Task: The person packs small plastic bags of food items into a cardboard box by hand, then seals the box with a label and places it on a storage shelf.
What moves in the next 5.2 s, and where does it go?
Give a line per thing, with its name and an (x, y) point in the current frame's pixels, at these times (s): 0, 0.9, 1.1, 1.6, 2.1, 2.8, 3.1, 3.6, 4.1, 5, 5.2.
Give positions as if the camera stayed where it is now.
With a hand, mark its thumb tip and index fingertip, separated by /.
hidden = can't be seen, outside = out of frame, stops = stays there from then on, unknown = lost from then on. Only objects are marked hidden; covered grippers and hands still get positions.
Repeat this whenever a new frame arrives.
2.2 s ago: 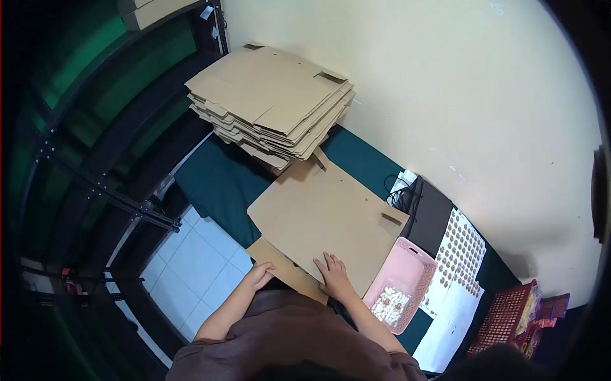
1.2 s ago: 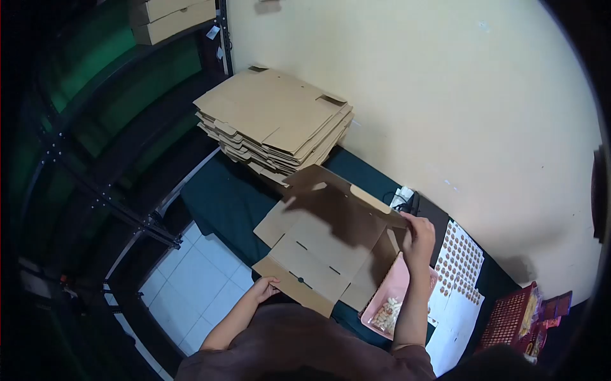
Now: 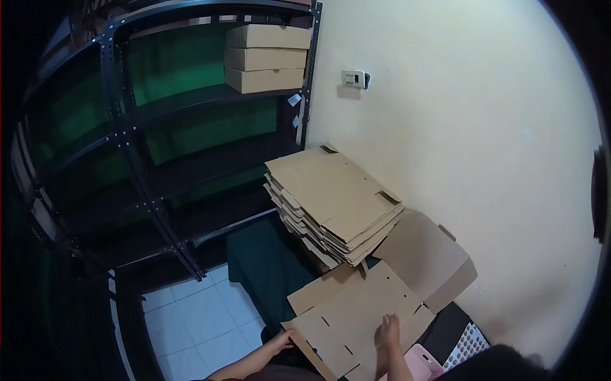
brown cardboard box with hinged lid: (374, 297) (392, 291) (391, 292) (392, 297) (390, 298) (385, 302) stops
left hand: (294, 331)/(294, 329) (314, 310)/(327, 289) (320, 313)/(336, 293) (318, 308)/(327, 303) (309, 311)/(328, 306) (300, 312)/(307, 317) (300, 312)/(308, 317) (305, 313)/(313, 314) (302, 312)/(309, 317) (305, 311)/(307, 317) (308, 312)/(304, 316)
right hand: (385, 325)/(386, 317) (353, 377)/(362, 372) (347, 379)/(362, 374) (350, 374)/(361, 374) (345, 368)/(355, 369) outside outside outside outside/(359, 380) stops

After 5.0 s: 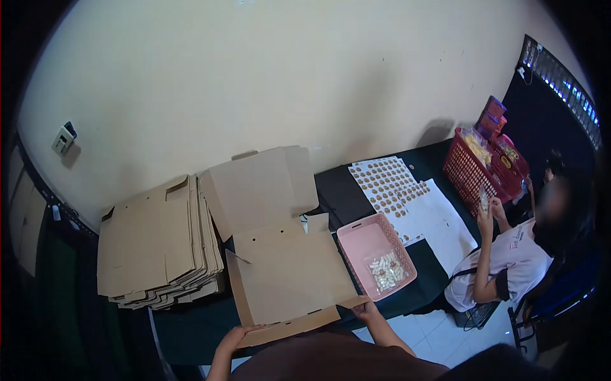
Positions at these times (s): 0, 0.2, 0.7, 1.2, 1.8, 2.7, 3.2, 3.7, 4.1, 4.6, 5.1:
brown cardboard box with hinged lid: (277, 248) (275, 248) (276, 249) (275, 249) (275, 249) (271, 242) (269, 235) (268, 235) (269, 236) (272, 239) (272, 241)
left hand: (256, 330)/(263, 328) (257, 328)/(262, 330) (257, 332)/(265, 327) (257, 332)/(266, 324) (258, 331)/(267, 323) (268, 329)/(253, 307) (270, 317)/(260, 298) (272, 316)/(268, 295) (273, 317)/(270, 299) (272, 321)/(274, 310) (276, 324)/(278, 319)
right hand: (361, 295)/(353, 294) (360, 295)/(351, 294) (361, 293)/(353, 293) (363, 288)/(355, 288) (358, 289)/(346, 287) (348, 294)/(334, 279) (325, 294)/(341, 273) (319, 298)/(307, 283) (319, 297)/(307, 284) (323, 303)/(309, 296) (322, 312)/(316, 308)

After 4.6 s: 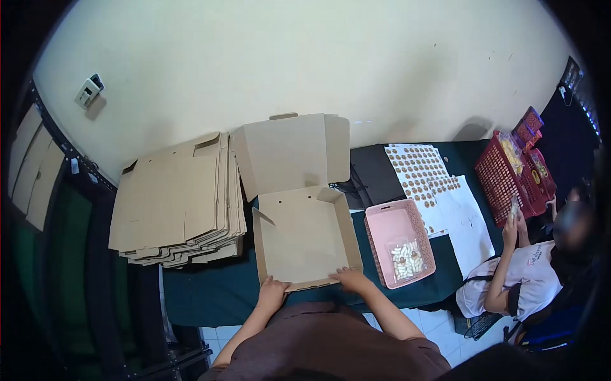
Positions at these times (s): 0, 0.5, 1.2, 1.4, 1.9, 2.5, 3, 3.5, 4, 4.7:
clear zip bag of white snacks: (403, 261) (403, 261) (403, 261) (403, 261) (402, 258) (397, 252) (369, 239) (318, 251) (309, 249) (323, 251)
left hand: (285, 292)/(290, 282) (289, 296)/(292, 291) (272, 283)/(259, 267) (275, 275)/(259, 256) (404, 267)/(403, 261) (400, 249)/(396, 252) (369, 240)/(369, 239) (316, 255)/(316, 252) (311, 258)/(301, 246) (328, 263)/(319, 246)
right hand: (340, 281)/(327, 272) (337, 290)/(331, 285) (342, 271)/(353, 254) (356, 277)/(356, 268) (408, 267)/(408, 264) (407, 249)/(406, 248) (381, 241)/(375, 238) (327, 255)/(322, 252) (319, 254)/(313, 249) (327, 251)/(323, 246)

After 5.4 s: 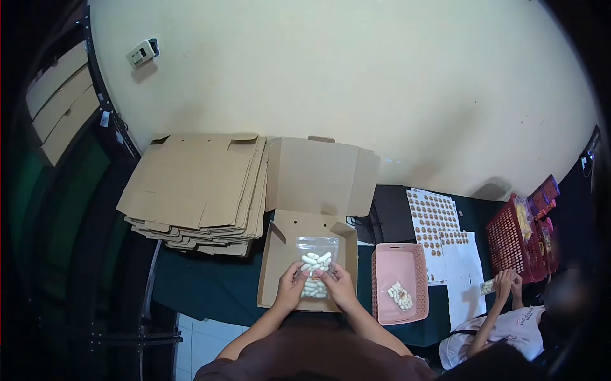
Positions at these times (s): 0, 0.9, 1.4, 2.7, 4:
clear zip bag of white snacks: (315, 269) (304, 267) (304, 267) (317, 276) (317, 286)
right hand: (323, 270)/(318, 264) (309, 271)/(307, 264) (309, 268)/(310, 259) (325, 280)/(322, 268) (334, 274)/(323, 276)

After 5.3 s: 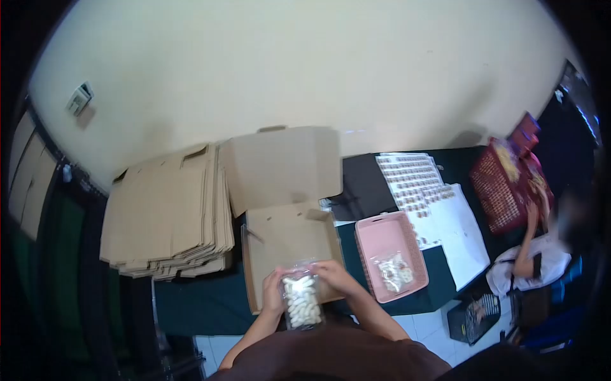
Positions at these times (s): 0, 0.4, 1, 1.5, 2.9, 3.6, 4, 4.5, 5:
clear zip bag of white snacks: (302, 298) (304, 267) (285, 273) (282, 286) (265, 287) stops
clear zip bag of white snacks: (392, 273) (392, 273) (392, 273) (392, 273) (397, 269) (405, 248) (343, 261) (299, 281) (289, 279)
left hand: (277, 272)/(293, 276) (289, 276)/(277, 259) (286, 275)/(282, 265) (264, 284)/(258, 272) (387, 289)/(386, 277) (386, 265)/(383, 247) (340, 266)/(336, 257) (298, 286)/(296, 278) (285, 282)/(286, 277)
right hand: (311, 266)/(305, 274) (308, 256)/(305, 256) (293, 275)/(289, 262) (287, 271)/(284, 273) (399, 266)/(398, 260) (399, 259)/(398, 253) (348, 271)/(343, 262) (310, 281)/(303, 280) (299, 282)/(293, 280)

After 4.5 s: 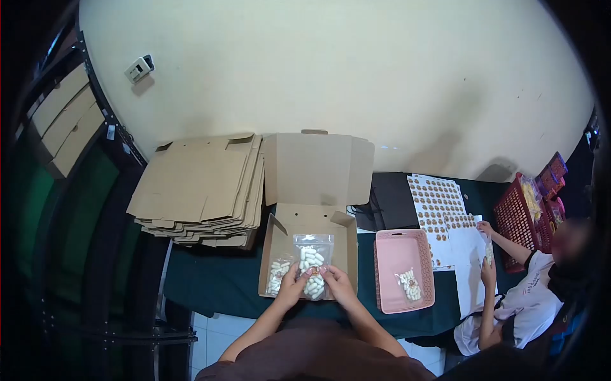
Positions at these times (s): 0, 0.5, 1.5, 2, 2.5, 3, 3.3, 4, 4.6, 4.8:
left hand: (310, 272)/(310, 265) (299, 266)/(301, 263) (307, 267)/(300, 251) (308, 269)/(301, 251) (293, 262)/(296, 256) (308, 271)/(303, 258) (314, 277)/(307, 258) (305, 265)/(304, 256) (306, 266)/(304, 257) (313, 276)/(309, 260)
right hand: (322, 270)/(316, 269) (312, 269)/(307, 267) (312, 255)/(308, 255) (313, 258)/(307, 255) (314, 262)/(308, 258) (317, 261)/(311, 260) (314, 265)/(312, 262) (312, 265)/(311, 257) (314, 264)/(310, 259) (320, 262)/(314, 261)

